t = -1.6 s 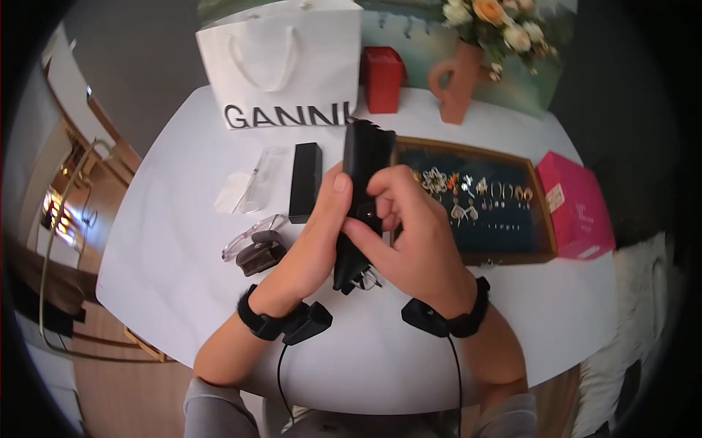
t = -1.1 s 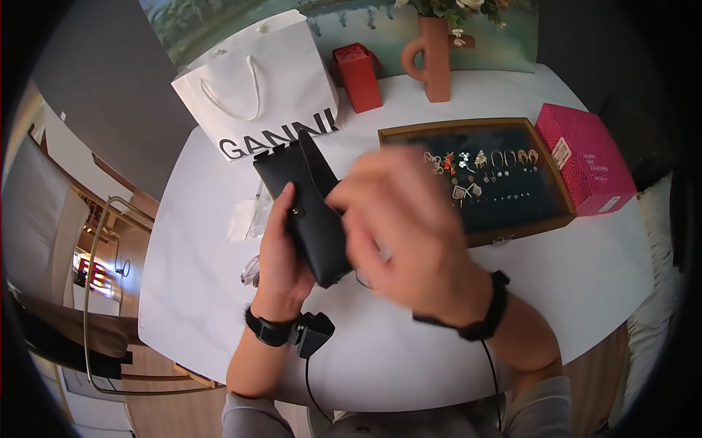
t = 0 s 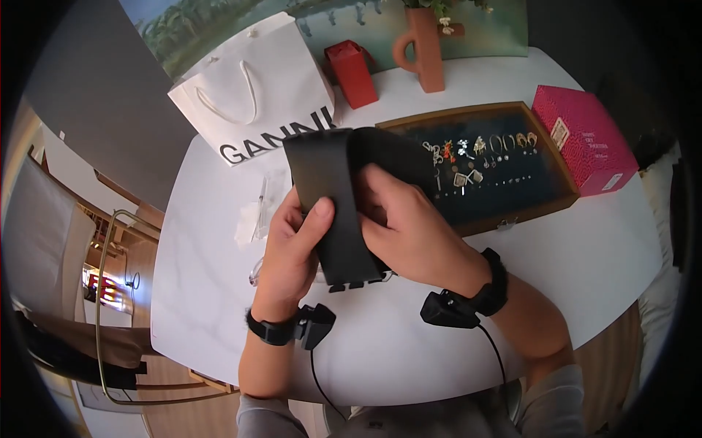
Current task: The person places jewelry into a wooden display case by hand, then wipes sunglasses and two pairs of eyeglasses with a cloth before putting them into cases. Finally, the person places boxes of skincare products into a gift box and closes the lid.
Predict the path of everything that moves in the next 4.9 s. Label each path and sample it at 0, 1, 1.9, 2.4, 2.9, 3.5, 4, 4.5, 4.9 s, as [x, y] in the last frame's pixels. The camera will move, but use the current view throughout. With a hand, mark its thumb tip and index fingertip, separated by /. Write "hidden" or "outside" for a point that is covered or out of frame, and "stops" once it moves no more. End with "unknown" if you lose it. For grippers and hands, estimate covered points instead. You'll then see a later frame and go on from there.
black leather glasses pouch: [342, 206] [311, 200] [337, 183] [365, 190] [350, 173] stops
pink patterned gift box lid: [585, 140] [585, 140] [585, 140] [585, 140] [585, 140] [599, 143] [639, 237] [630, 285] [617, 292]
left hand: [322, 198]/[337, 181] [276, 183]/[304, 173] [349, 226]/[324, 159] [219, 204]/[233, 162] [309, 222]/[323, 198] [476, 290]/[498, 261] [603, 266]/[581, 245] [615, 289]/[591, 254] [599, 303]/[572, 242]
right hand: [347, 211]/[360, 199] [343, 207]/[349, 152] [331, 221]/[358, 160] [336, 172]/[356, 152] [575, 166]/[574, 154] [589, 192]/[610, 156] [625, 324]/[643, 279] unknown

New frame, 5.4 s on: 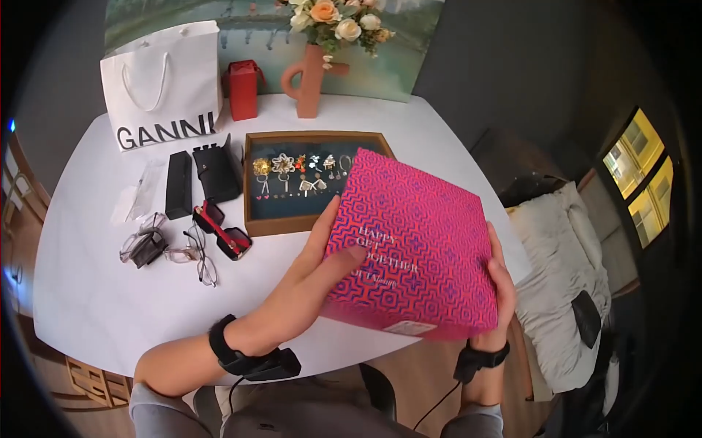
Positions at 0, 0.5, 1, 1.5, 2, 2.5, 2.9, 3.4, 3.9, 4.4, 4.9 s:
pink patterned gift box lid: [410, 245] [382, 233] [385, 268] [371, 282] [366, 275] [351, 282] [346, 274] [353, 273] [352, 276] [364, 268] [490, 211]
left hand: [356, 251]/[340, 203] [335, 243]/[319, 194] [347, 315]/[324, 228] [346, 357]/[310, 261] [334, 332]/[309, 236] [324, 332]/[294, 238] [318, 336]/[285, 233] [317, 333]/[292, 232] [316, 328]/[295, 225] [318, 337]/[308, 210] [408, 319]/[450, 169]
right hand: [499, 269]/[489, 230] [477, 251]/[466, 216] [489, 293]/[471, 262] [479, 314]/[464, 273] [467, 310]/[461, 265] [467, 314]/[449, 269] [465, 328]/[453, 277] [465, 318]/[454, 260] [465, 320]/[452, 264] [505, 320]/[485, 252] [558, 262]/[539, 237]

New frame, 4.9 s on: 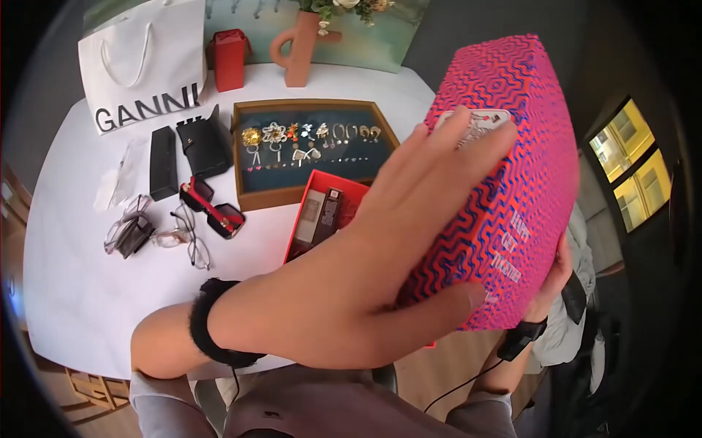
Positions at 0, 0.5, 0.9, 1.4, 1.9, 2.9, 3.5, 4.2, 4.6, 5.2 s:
pink patterned gift box lid: [505, 181] [517, 187] [472, 193] [470, 177] stops
red gift box with shredded paper: [329, 224] [364, 245] [367, 234] [360, 239] [371, 249] [366, 256] [365, 253] [365, 257] [365, 235] [355, 234]
tall white skincare box: hidden [415, 276] [415, 276] [413, 272] [413, 276] [477, 104] [411, 92] [411, 74] stops
tall black skincare box: hidden [380, 270] [380, 270] [380, 270] [380, 270] [380, 270] [380, 270] [387, 278] [431, 213] [392, 133]
left hand: [450, 290]/[496, 132] [309, 236]/[342, 195] [305, 212]/[336, 161] [340, 288]/[377, 240] [341, 293]/[378, 245] [343, 292]/[378, 244] [345, 291]/[380, 241] [347, 295]/[356, 231] [357, 266]/[389, 158] [355, 215]/[349, 149]
right hand: [562, 234]/[542, 209] [510, 233]/[555, 205] [470, 239]/[490, 207] [405, 221]/[418, 195] [401, 239]/[427, 204] [499, 95]/[517, 78] [418, 92]/[435, 75] [376, 223]/[392, 189] [429, 139]/[419, 145] [396, 149]/[409, 54]

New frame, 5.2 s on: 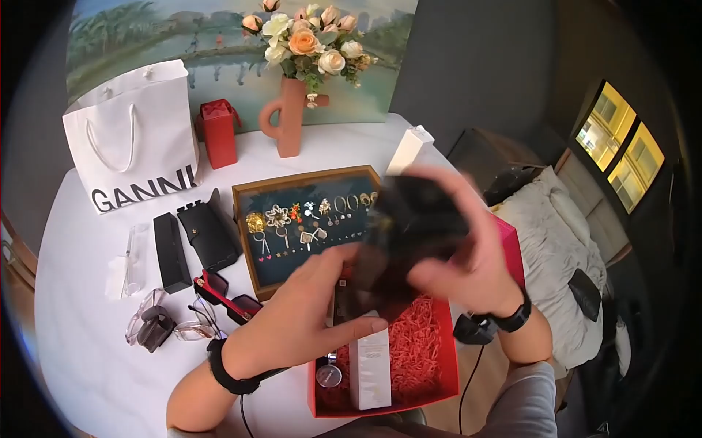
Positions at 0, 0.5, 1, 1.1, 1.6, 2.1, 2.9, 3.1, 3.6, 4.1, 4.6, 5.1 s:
tall black skincare box: [404, 243] [426, 177] [415, 180] [414, 180] [418, 183] [417, 182] [420, 173] stops
shorter glossy white skincare box: [371, 364] [371, 364] [371, 364] [371, 364] [371, 364] [371, 364] [368, 356] [412, 330] [367, 268] [453, 179] [425, 201] [421, 199]
pair of small brown and beige cosmetic boxes: [339, 300] [339, 300] [339, 300] [339, 300] [339, 300] [339, 300] [339, 300] [339, 300] [339, 300] [339, 300] [339, 300] [334, 324]
left hand: [378, 323]/[364, 259] [351, 332]/[352, 268] stops
right hand: [412, 268]/[418, 168] [433, 161]/[454, 145] [408, 147]/[437, 128] [408, 146]/[431, 132] [415, 147]/[434, 139] [413, 158]/[434, 136] [381, 389]/[356, 381] [425, 353]/[406, 297] [416, 293]/[413, 249] [461, 178]/[467, 149] [440, 201]/[432, 178] [358, 325]/[333, 316]

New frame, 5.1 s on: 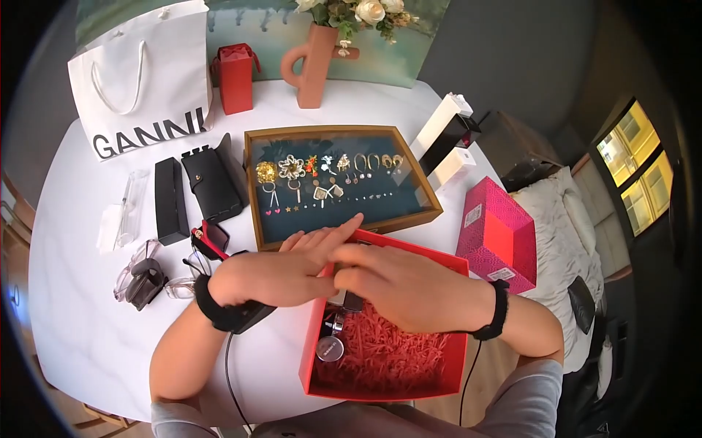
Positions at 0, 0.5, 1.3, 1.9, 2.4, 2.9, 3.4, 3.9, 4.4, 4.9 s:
red gift box with shredded paper: [386, 318] [374, 319] [373, 321] [379, 318] [374, 317] [365, 320] [365, 319] [384, 322] [396, 322] [396, 320]
pair of small brown and beige cosmetic boxes: [348, 296] [348, 290] [401, 280] [453, 195] stops
pair of small blue jars with silver lids: [331, 341] [331, 341] [331, 341] [331, 341] [331, 341] [333, 347] [347, 353] [472, 230] [472, 241] [483, 209]
left hand: [333, 290]/[352, 217] [324, 299]/[345, 223] [330, 296]/[350, 218] [332, 297]/[353, 218] [324, 295]/[349, 219] [329, 295]/[351, 218] [328, 296]/[352, 216] [331, 291]/[350, 238] [330, 275]/[342, 233] [396, 292]/[424, 252]
right hand: [373, 299]/[347, 286] [372, 298]/[345, 286] [416, 295]/[380, 264] [451, 194]/[460, 184] [468, 189]/[480, 168] [344, 368]/[327, 329] [343, 368]/[324, 326] [502, 203]/[457, 245] [503, 206]/[460, 248] [500, 194]/[474, 207]

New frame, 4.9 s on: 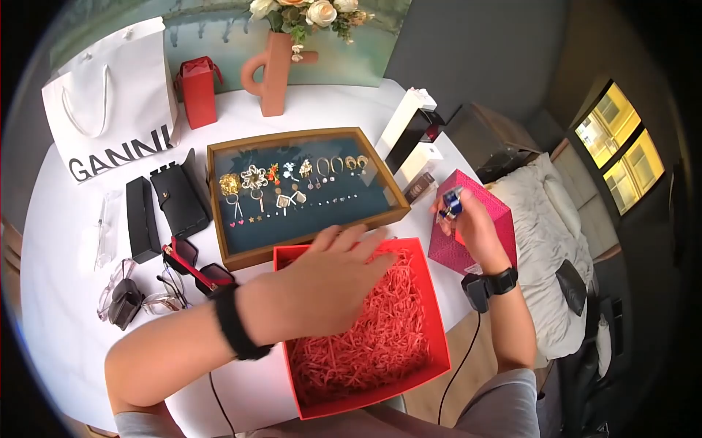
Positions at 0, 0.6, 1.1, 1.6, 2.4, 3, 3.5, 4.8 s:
pink patterned gift box lid: [475, 224] [475, 224] [475, 224] [501, 228] [617, 227] [547, 182] [489, 151] [476, 141]
red gift box with shredded paper: [360, 325] [376, 316] [380, 319] [369, 318] [520, 259] [461, 169] [460, 188] [460, 188]
pair of small blue jars with silver lids: [450, 205] [427, 214] [419, 213] [425, 211] stops
left hand: [358, 297]/[385, 255] [362, 309]/[387, 273] [326, 369]/[366, 330] [291, 332]/[277, 263] [495, 262]/[485, 272] [462, 179]/[453, 186] [480, 196]/[474, 191] [257, 287]/[249, 251]
right hand: [466, 188]/[440, 203] [421, 217]/[433, 219] [428, 217]/[430, 209] [465, 225]/[472, 206] [606, 250]/[610, 247] [541, 211]/[545, 204] [506, 180]/[500, 166] [345, 249]/[341, 248]

